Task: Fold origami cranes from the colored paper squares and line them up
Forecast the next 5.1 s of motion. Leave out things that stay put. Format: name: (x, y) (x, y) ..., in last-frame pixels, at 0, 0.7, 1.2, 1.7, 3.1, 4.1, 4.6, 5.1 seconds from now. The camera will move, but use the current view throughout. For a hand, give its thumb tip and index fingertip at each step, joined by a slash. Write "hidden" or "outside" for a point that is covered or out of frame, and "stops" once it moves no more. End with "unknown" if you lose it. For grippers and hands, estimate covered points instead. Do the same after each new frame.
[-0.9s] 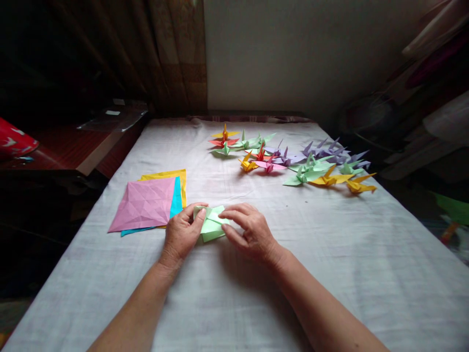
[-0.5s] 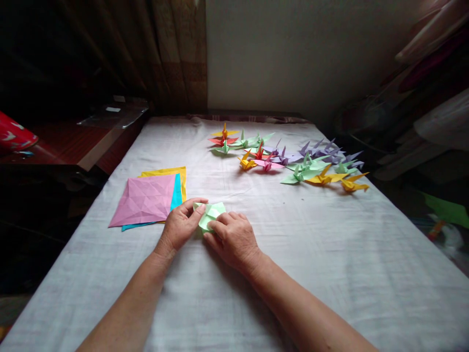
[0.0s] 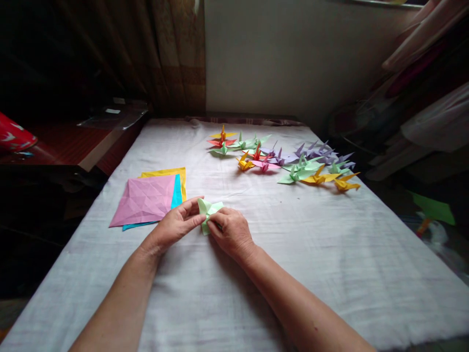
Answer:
light green folded origami paper: (209, 213) (209, 216) (209, 214) (211, 209) (212, 218) (214, 221) (222, 229) (220, 229)
left hand: (209, 215)/(210, 202) (205, 212)/(200, 213) (197, 205)/(193, 195) (212, 227)/(220, 215) (204, 224)/(208, 207) (212, 235)/(209, 210) (210, 238)/(212, 233) (214, 238)/(210, 233)
right hand: (208, 221)/(210, 225) (215, 219)/(212, 219) (216, 234)/(211, 224) (216, 239)/(211, 223) (210, 244)/(214, 218) (220, 244)/(222, 223) (231, 245)/(232, 231) (229, 244)/(223, 232)

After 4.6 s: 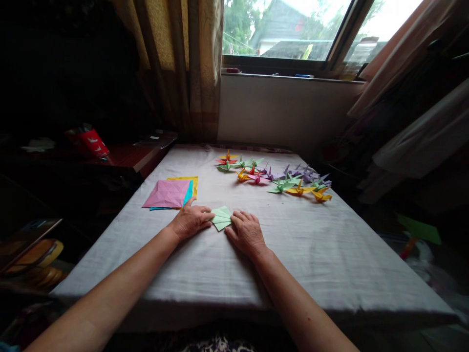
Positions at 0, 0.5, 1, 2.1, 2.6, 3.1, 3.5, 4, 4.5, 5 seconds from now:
light green folded origami paper: (221, 217) (219, 217) (221, 215) (232, 216) (234, 217) (233, 214) (231, 213) (229, 214) (229, 216) (227, 212)
left hand: (211, 222)/(214, 220) (214, 221)/(212, 220) (212, 221)/(214, 217) (226, 225)/(229, 222) (230, 228)/(231, 220) (229, 222)/(231, 222) (225, 220)/(228, 221) (226, 218)/(225, 221) (224, 212)/(221, 216) (222, 207)/(219, 210)
right hand: (226, 229)/(228, 221) (225, 228)/(222, 220) (228, 218)/(226, 220) (241, 213)/(238, 211) (245, 222)/(239, 215) (248, 225)/(238, 217) (240, 218)/(238, 223) (236, 215)/(235, 219) (235, 210)/(233, 210) (234, 209)/(237, 213)

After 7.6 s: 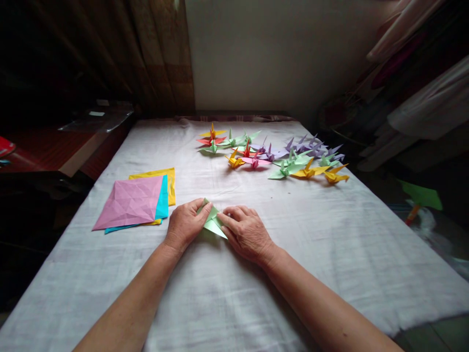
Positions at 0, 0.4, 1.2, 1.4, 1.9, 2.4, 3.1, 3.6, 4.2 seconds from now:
light green folded origami paper: (213, 222) (214, 222) (218, 226) (218, 224) (221, 219) (220, 219) (223, 223) stops
left hand: (211, 206)/(207, 217) (210, 206)/(211, 211) (215, 213)/(216, 213) (214, 210)/(214, 214) (216, 210)/(215, 209) (208, 202)/(211, 203) (216, 212)/(219, 211) (215, 214)/(217, 208) (216, 216)/(218, 203)
right hand: (221, 227)/(217, 217) (226, 222)/(220, 218) (227, 214)/(225, 219) (227, 215)/(226, 219) (233, 214)/(234, 217) (229, 208)/(227, 213) (225, 207)/(222, 200) (224, 189)/(224, 197) (226, 196)/(221, 196)

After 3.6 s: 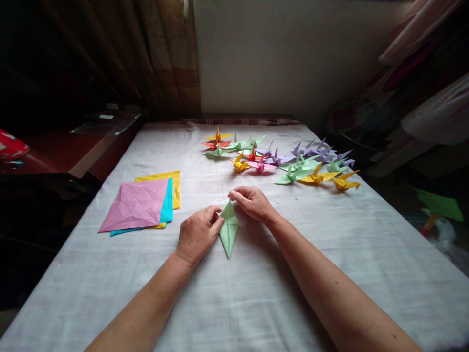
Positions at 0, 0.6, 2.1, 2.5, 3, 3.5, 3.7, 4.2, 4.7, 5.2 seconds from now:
light green folded origami paper: (229, 228) (229, 227) (227, 218) (228, 220) (230, 220) (229, 221) (230, 221) (221, 222) (219, 221) (213, 226)
left hand: (220, 219)/(222, 213) (220, 221)/(223, 208) (211, 239)/(226, 233) (220, 236)/(224, 221) (225, 246)/(226, 221) (227, 247)/(227, 222) (226, 248)/(226, 222) (199, 259)/(203, 232) (197, 250)/(203, 229) (200, 237)/(203, 234)
right hand: (229, 194)/(229, 202) (230, 200)/(226, 200) (233, 199)/(228, 200) (246, 213)/(241, 211) (246, 210)/(244, 213) (235, 231)/(233, 211) (239, 231)/(239, 211) (240, 229)/(242, 209) (240, 226)/(241, 203) (224, 243)/(224, 220)

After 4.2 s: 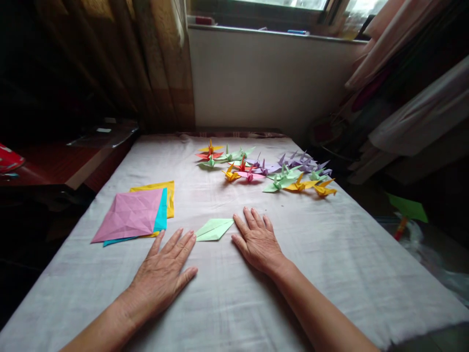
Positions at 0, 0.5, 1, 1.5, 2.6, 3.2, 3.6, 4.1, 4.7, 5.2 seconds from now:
left hand: (192, 268)/(197, 240) (190, 258)/(196, 237) (193, 245)/(196, 242) (207, 240)/(209, 235) (211, 242)/(212, 240) (209, 242)/(211, 241) (208, 239)/(210, 240) (207, 238)/(206, 242) (205, 238)/(205, 236) (204, 238)/(205, 235)
right hand: (232, 236)/(234, 217) (231, 233)/(232, 211) (216, 250)/(216, 228) (222, 245)/(218, 228) (221, 238)/(219, 238) (216, 242)/(213, 242) (215, 239)/(216, 243) (220, 235)/(221, 239) (221, 234)/(221, 235) (221, 234)/(222, 235)

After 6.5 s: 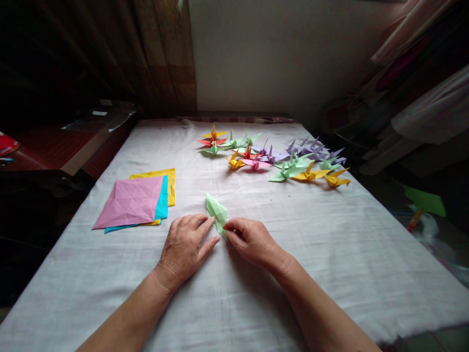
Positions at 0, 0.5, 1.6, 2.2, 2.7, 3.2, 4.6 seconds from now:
left hand: (216, 237)/(216, 221) (224, 243)/(218, 219) (208, 231)/(214, 229) (209, 231)/(210, 234) (207, 226)/(209, 226) (207, 225)/(208, 223) (210, 228)/(212, 226)
right hand: (228, 234)/(224, 235) (242, 224)/(227, 211) (226, 226)/(225, 225) (218, 226)/(219, 228) (219, 223)/(221, 225) (214, 223)/(220, 225) (221, 224)/(218, 225)

